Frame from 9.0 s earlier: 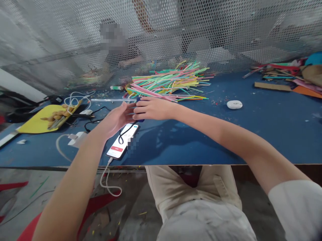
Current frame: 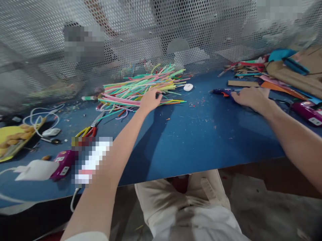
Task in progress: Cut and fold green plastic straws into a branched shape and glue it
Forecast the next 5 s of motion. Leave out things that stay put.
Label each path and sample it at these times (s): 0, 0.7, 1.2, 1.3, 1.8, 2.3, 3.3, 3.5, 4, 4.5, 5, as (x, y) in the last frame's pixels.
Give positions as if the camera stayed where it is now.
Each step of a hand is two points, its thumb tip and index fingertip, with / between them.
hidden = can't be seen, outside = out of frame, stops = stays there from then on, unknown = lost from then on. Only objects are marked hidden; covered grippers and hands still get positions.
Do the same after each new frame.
thin metal wire: hidden hidden hidden hidden hidden hidden (179, 114) (179, 115) (178, 120) (177, 124) (179, 126)
left hand: (162, 96)/(163, 95) (163, 119)/(161, 111) (162, 120)/(160, 112) (161, 120)/(160, 112) (162, 119)/(160, 111) (162, 119)/(161, 111) (174, 117)/(174, 115) (170, 117)/(170, 117) (175, 126)/(176, 130) (175, 127)/(176, 131) (176, 129)/(177, 132)
right hand: (231, 94)/(242, 97) (169, 100)/(166, 97) (170, 95)/(173, 99) (171, 94)/(174, 100) (173, 95)/(173, 96) (165, 99)/(165, 100) (183, 114)/(187, 115) (184, 114)/(187, 111) (182, 124)/(178, 110) (183, 124)/(181, 124) (183, 126)/(184, 126)

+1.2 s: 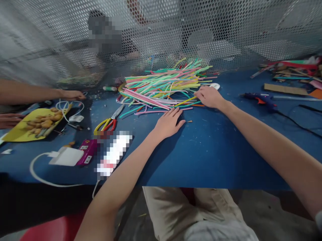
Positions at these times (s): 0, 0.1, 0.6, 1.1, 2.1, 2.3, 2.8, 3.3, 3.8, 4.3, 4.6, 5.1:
thin metal wire: hidden hidden hidden hidden (211, 120) (211, 120) (208, 125) (205, 130) (206, 132) (206, 133) (209, 131) (212, 127)
left hand: (184, 121)/(182, 111) (184, 121)/(182, 112) (184, 120)/(182, 111) (185, 120)/(183, 111) (207, 123)/(204, 120) (201, 121)/(199, 121) (203, 132)/(201, 135) (203, 133)/(201, 137) (203, 135)/(202, 137) (204, 136)/(202, 137) (204, 134)/(202, 137) (204, 133)/(202, 137)
right hand: (195, 94)/(196, 99) (196, 93)/(197, 100) (198, 94)/(196, 96) (189, 97)/(188, 99) (218, 121)/(220, 122) (219, 121)/(222, 117) (211, 131)/(210, 114) (212, 130)/(209, 130) (212, 133)/(212, 133) (210, 134)/(211, 135) (216, 131)/(217, 132) (223, 126)/(223, 127)

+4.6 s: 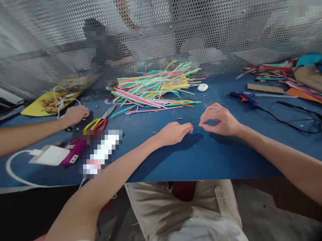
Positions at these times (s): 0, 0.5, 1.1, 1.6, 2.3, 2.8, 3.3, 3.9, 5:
pink pipe cleaner: (154, 110) (154, 110) (154, 110) (154, 110) (154, 110) (154, 110) (155, 111) (178, 105) (221, 115)
left hand: (191, 129)/(190, 133) (191, 127)/(190, 132) (190, 127)/(189, 131) (190, 127)/(189, 130) (188, 125)/(188, 128) (176, 117)/(177, 118) (163, 112)/(162, 108) (172, 107)/(172, 106) (187, 109)/(186, 109)
right hand: (202, 125)/(203, 127) (208, 121)/(208, 121) (204, 120)/(198, 114) (204, 121)/(203, 121) (204, 120)/(202, 121) (211, 110)/(210, 111) (207, 113)/(208, 117) (201, 118)/(196, 113) (202, 112)/(198, 113)

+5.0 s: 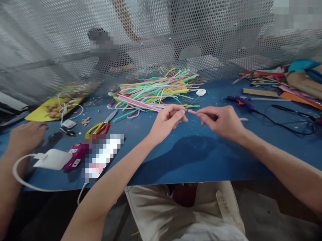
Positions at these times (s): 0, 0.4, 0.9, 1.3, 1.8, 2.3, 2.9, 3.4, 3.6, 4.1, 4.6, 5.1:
thin metal wire: hidden (197, 113) (198, 110) hidden hidden hidden hidden (186, 124) stops
pink pipe cleaner: (216, 117) (218, 129) (217, 130) (205, 139) (206, 167) (259, 123) (259, 115) (249, 80) (235, 76) (213, 91) (199, 106) (231, 63)
left hand: (186, 112)/(185, 113) (191, 117)/(190, 117) (189, 115)/(188, 115) (176, 106)/(176, 110) (190, 119)/(188, 120) (190, 123)/(190, 125) (188, 123)/(189, 127) (188, 124)/(189, 123) (188, 124)/(189, 123) (189, 125)/(190, 124) (187, 128)/(192, 128) (192, 126)/(190, 123)
right hand: (199, 115)/(196, 116) (197, 120)/(194, 119) (196, 123)/(189, 119) (201, 128)/(192, 122) (191, 128)/(186, 121) (192, 124)/(191, 123) (192, 124)/(190, 125) (191, 124)/(191, 126) (192, 123)/(192, 125) (192, 122)/(193, 126) (193, 124)/(196, 129) (193, 123)/(195, 126)

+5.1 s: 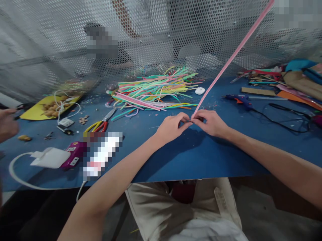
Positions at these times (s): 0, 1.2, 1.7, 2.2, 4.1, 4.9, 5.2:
thin metal wire: (186, 122) hidden (180, 126) hidden hidden (177, 120) (173, 119)
pink pipe cleaner: (230, 61) (245, 65) (206, 109) (224, 154) (222, 149) (219, 154) (208, 151)
left hand: (191, 124)/(189, 122) (190, 124)/(190, 131) (186, 125)/(187, 128) (185, 127)/(185, 126) (131, 105)/(126, 102) (183, 120)/(184, 120) (180, 119)/(182, 120)
right hand: (193, 121)/(194, 124) (190, 125)/(190, 127) (194, 127)/(192, 126) (199, 95)/(198, 89) (186, 124)/(187, 125) (191, 126)/(187, 123) (188, 129)/(181, 116)

